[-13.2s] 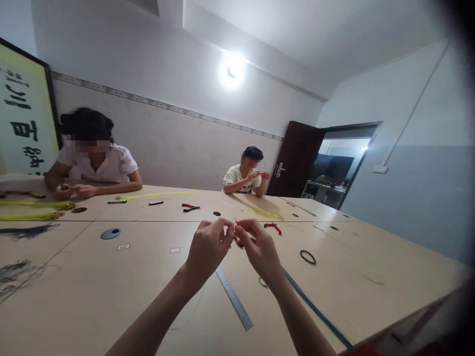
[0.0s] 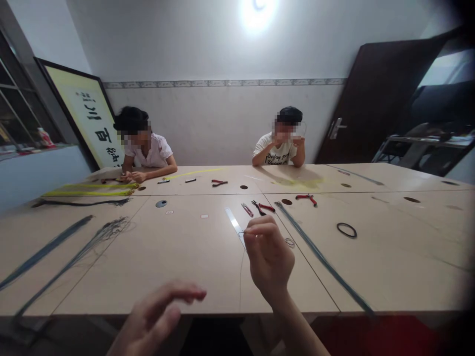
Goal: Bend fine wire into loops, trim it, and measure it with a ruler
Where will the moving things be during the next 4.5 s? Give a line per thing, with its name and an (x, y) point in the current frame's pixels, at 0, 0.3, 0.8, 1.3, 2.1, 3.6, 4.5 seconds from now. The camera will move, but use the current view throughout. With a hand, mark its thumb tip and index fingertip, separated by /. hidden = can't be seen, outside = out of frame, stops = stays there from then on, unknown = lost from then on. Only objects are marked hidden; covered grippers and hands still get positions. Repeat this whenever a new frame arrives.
fine wire with a small loop: (242, 234) (237, 192) (224, 188) (225, 192) (226, 191) (228, 187) (224, 186)
left hand: (189, 270)/(203, 276) (227, 187)/(235, 192) (219, 185)/(221, 193) (222, 186)/(221, 195) (221, 188)/(223, 195) (228, 189)/(230, 193) (222, 187)/(223, 192)
right hand: (246, 232)/(245, 240) (240, 192)/(240, 197) (227, 187)/(227, 190) (227, 191)/(225, 194) (230, 190)/(228, 197) (230, 186)/(231, 193) (240, 183)/(240, 188)

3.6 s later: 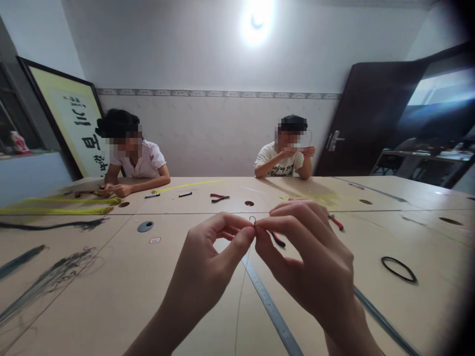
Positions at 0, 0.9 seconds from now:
left hand: (253, 227)/(257, 235) (240, 221)/(242, 230)
right hand: (258, 221)/(261, 238) (275, 214)/(275, 224)

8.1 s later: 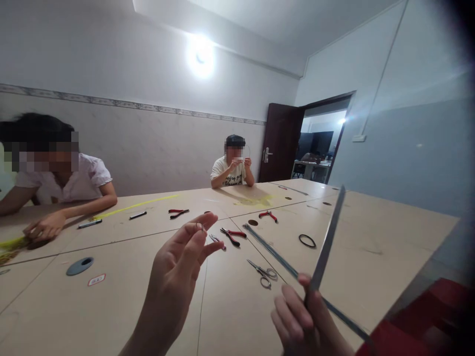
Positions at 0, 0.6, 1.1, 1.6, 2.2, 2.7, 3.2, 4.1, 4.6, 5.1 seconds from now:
fine wire with a small loop: (201, 227) (181, 231) (192, 235) (194, 244) (194, 249) (195, 251) (206, 248) (207, 239) stops
steel ruler: (325, 252) (275, 214) (271, 221) (270, 228) (267, 230) (269, 231) (249, 138) (234, 138) (225, 138) (229, 141)
left hand: (204, 225)/(208, 232) (184, 224)/(195, 232) (194, 233)/(199, 248) (198, 235)/(198, 254) (197, 240)/(201, 255) (188, 248)/(201, 259) (198, 244)/(206, 259) (195, 247)/(205, 246) (193, 248)/(202, 252) (195, 246)/(199, 262)
right hand: (315, 292)/(294, 283) (243, 229)/(256, 214) (242, 229)/(251, 219) (244, 237)/(255, 226) (249, 236)/(260, 229) (249, 237)/(261, 227) (204, 239)/(201, 243) (211, 233)/(208, 249) (210, 236)/(207, 253) (209, 238)/(207, 251)

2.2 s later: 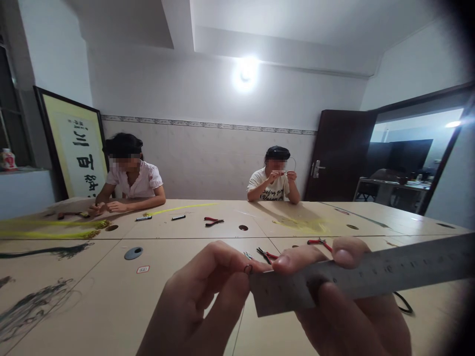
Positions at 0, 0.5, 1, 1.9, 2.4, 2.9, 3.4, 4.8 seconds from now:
fine wire with a small loop: (248, 270) (248, 273) (256, 271) (256, 259) (253, 260) (252, 258) (259, 259) hidden
steel ruler: (367, 276) (366, 277) (323, 145) (298, 145) (285, 145) (290, 149) (306, 160) hidden
left hand: (251, 260)/(256, 280) (240, 267)/(257, 286) (247, 263)/(255, 283) (241, 265)/(253, 267) (240, 265)/(250, 274) (241, 264)/(245, 284) (251, 263)/(255, 277) (243, 264)/(247, 266)
right hand: (329, 275)/(352, 270) (327, 276)/(349, 267) (257, 259)/(250, 263) (262, 254)/(257, 272) (261, 257)/(255, 276) (259, 259)/(256, 274) (261, 259)/(256, 261) unknown

